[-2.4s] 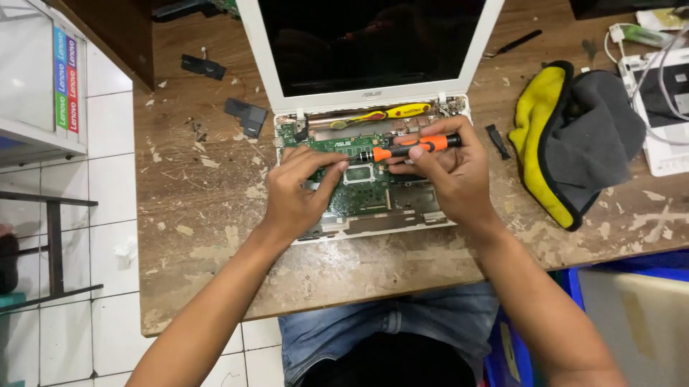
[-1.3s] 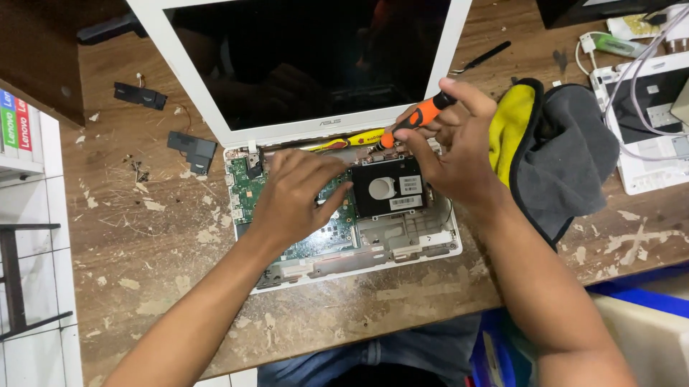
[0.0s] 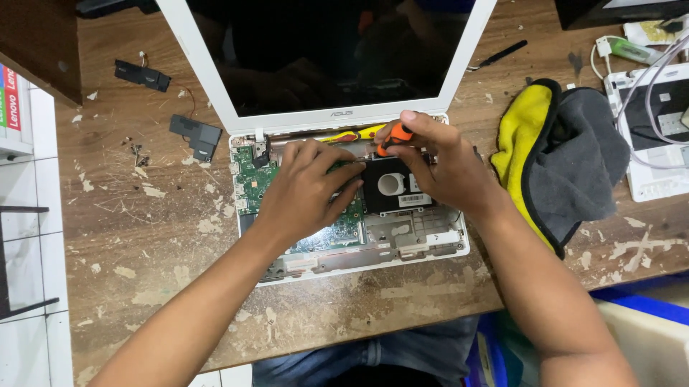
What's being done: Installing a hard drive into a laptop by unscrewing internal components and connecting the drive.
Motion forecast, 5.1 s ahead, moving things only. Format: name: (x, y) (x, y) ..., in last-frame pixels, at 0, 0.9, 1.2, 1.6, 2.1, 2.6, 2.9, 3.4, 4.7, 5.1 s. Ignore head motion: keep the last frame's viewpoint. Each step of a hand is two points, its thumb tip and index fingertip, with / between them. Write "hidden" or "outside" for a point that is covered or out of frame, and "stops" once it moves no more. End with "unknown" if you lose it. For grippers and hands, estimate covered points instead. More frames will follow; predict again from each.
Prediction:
orange and black screwdriver: (395, 137) (384, 145) (385, 142) (391, 138) (394, 135) (393, 136) (394, 120) (379, 101) (380, 79) (378, 81)
opened white ASUS laptop: (344, 147) (344, 147) (344, 147) (344, 147) (344, 147) (345, 149) (341, 128) (333, 110) stops
left hand: (357, 183)/(357, 173) (358, 183)/(356, 175) (356, 183)/(357, 175) (360, 183)/(362, 168) (358, 190)/(358, 174) (388, 306)/(384, 189) (379, 257)/(377, 165) (374, 235)/(374, 140) stops
right hand: (392, 149)/(404, 110) (380, 157)/(384, 120) (380, 150)/(387, 111) (391, 151)/(396, 112) (380, 148)/(402, 100) (384, 154)/(404, 103) (390, 133)/(413, 85) (371, 111)/(386, 77) (369, 103)/(386, 55) (369, 101)/(385, 57)

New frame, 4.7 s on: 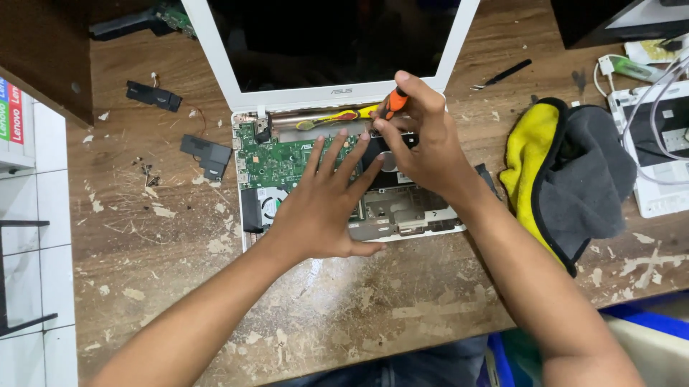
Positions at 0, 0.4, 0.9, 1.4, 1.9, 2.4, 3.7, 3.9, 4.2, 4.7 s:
orange and black screwdriver: (393, 103) (391, 104) (400, 143) (426, 157) (468, 131) (461, 142) (455, 150) stops
larger L-shaped black speaker module: (207, 155) (207, 155) (207, 155) (206, 151) (169, 134) (327, 234) (318, 205) (334, 219) (336, 218) (356, 229)
smaller narrow black speaker module: (154, 96) (154, 96) (154, 96) (154, 96) (262, 151) (411, 226) (377, 259) (362, 271) stops
left hand: (384, 252)/(384, 157) (386, 252)/(384, 159) (342, 170)/(337, 150) (234, 184)/(204, 123) (204, 154)/(152, 123) (319, 262)/(347, 197) (349, 229)/(338, 176) (362, 245)/(352, 210) (354, 230)/(354, 224) (358, 249)/(353, 233)
right hand: (379, 123)/(397, 79) (378, 121)/(396, 81) (402, 158)/(427, 111) (437, 174)/(402, 129) (474, 160)/(464, 113) (463, 154)/(462, 128) (366, 281)/(366, 257) (369, 258)/(375, 239) (364, 228)/(366, 229) (374, 214)/(388, 227)

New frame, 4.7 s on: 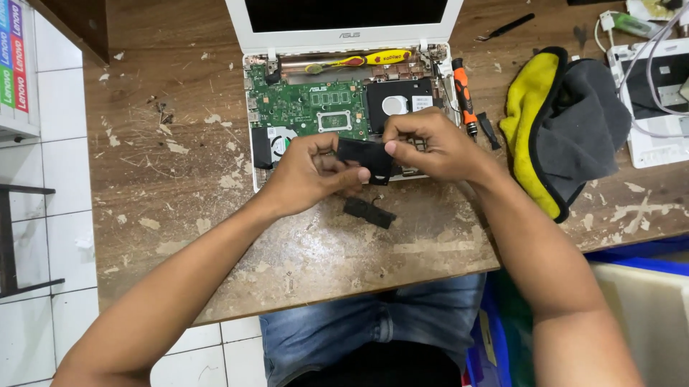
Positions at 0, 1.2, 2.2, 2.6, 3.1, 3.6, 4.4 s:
yellow toothbrush: (358, 60) (344, 60) (402, 118) (398, 120) (400, 123) (382, 137) (374, 142)
larger L-shaped black speaker module: (365, 158) (351, 152) (347, 143) (348, 143) (342, 134) (345, 130) (347, 132)
left hand: (367, 176)/(362, 165) (357, 165)/(352, 160) (349, 162)/(359, 144) (347, 165)/(362, 140) (349, 161)/(362, 119) (351, 162)/(362, 121) (351, 168)/(363, 129)
right hand: (383, 146)/(395, 160) (343, 60)/(337, 53) (379, 118)/(392, 123) (366, 122)/(388, 124) (370, 122)/(392, 128) (354, 134)/(379, 136) (350, 139)/(377, 139)

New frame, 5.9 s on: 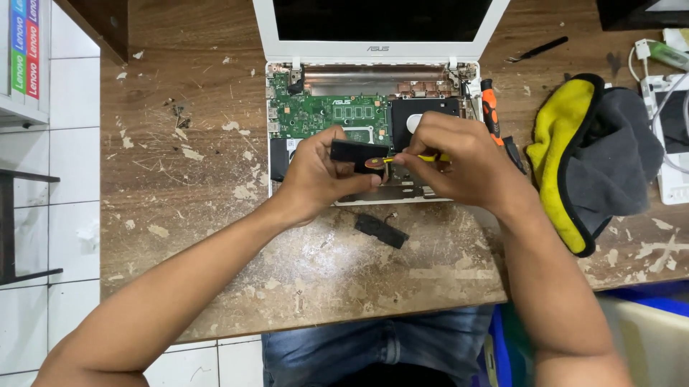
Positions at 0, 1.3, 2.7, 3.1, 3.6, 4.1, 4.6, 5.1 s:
yellow toothbrush: (420, 158) (431, 157) (427, 162) (455, 147) (431, 157) (451, 159) (434, 143) (446, 157)
larger L-shaped black speaker module: (360, 156) (356, 158) (363, 163) (369, 160) (376, 176) (374, 171) (383, 189) (368, 169)
left hand: (387, 180)/(360, 160) (382, 178)/(372, 148) (385, 188)/(383, 161) (379, 179)/(384, 164) (372, 191)/(384, 192) (373, 184)/(382, 187) (379, 204)/(388, 207) (381, 182)/(382, 172)
right hand: (396, 155)/(412, 162) (399, 153)/(428, 160) (393, 164)/(422, 169) (420, 148)/(438, 150) (394, 163)/(413, 165) (414, 169)/(438, 167) (400, 136)/(429, 144) (407, 161)/(431, 166)

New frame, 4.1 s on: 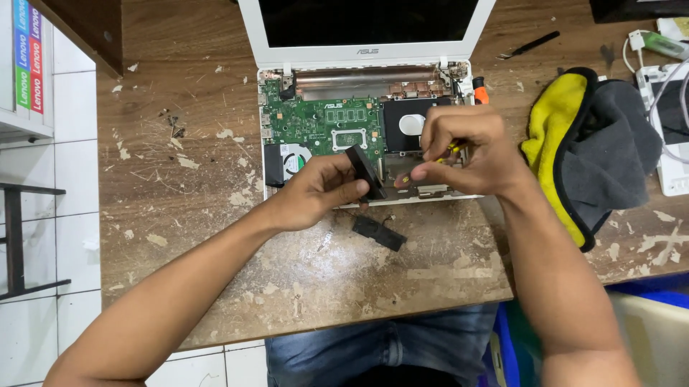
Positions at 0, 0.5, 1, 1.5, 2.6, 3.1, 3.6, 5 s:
yellow toothbrush: (442, 159) (425, 144) (437, 157) (437, 145) (422, 177) (431, 153) (431, 146) (422, 142)
larger L-shaped black speaker module: (366, 173) (376, 191) (359, 172) (360, 172) (359, 168) (362, 172) (363, 175) (354, 162)
left hand: (366, 186)/(375, 189) (372, 206)/(381, 209) (374, 185)/(374, 174) (367, 173)/(369, 162) (357, 167)/(360, 150) (363, 178)/(363, 160) (363, 178)/(364, 161) (365, 170)/(367, 132)
right hand: (406, 171)/(430, 167) (391, 138)/(420, 145) (398, 162)/(423, 167) (401, 154)/(414, 156) (391, 202)/(409, 197) (392, 166)/(409, 167) (392, 148)/(411, 153) (387, 136)/(407, 146)

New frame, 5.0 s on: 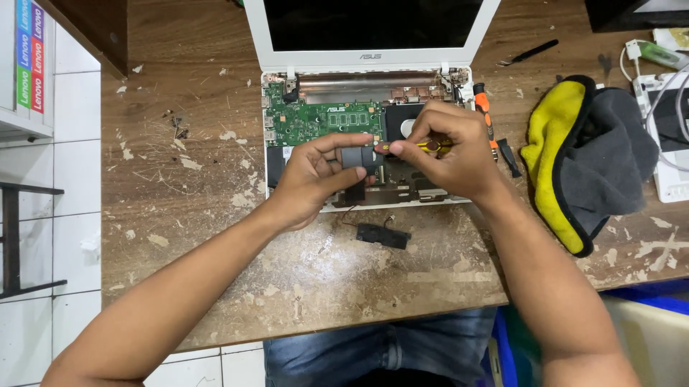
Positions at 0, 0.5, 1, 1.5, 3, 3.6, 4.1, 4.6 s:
yellow toothbrush: (424, 146) (429, 139) (486, 131) (518, 154) (485, 128) stops
larger L-shaped black speaker module: (356, 164) (360, 170) (360, 170) (361, 167) (363, 170) (366, 169) (361, 177) (359, 178)
small black brush: (508, 158) (508, 158) hidden hidden (512, 143) (515, 105) (393, 149) (384, 155)
left hand: (367, 173)/(370, 135) (369, 180)/(372, 149) (368, 182)/(372, 154) (364, 179)/(372, 150) (370, 178)/(374, 150) (372, 182)/(378, 155) (376, 184)/(378, 164) (375, 183)/(375, 164)
right hand: (389, 140)/(409, 149) (394, 131)/(413, 140) (461, 89)/(471, 109) (504, 102)/(506, 110) (508, 157)/(504, 151) (520, 124)/(517, 104) (395, 154)/(396, 137) (390, 156)/(387, 145)

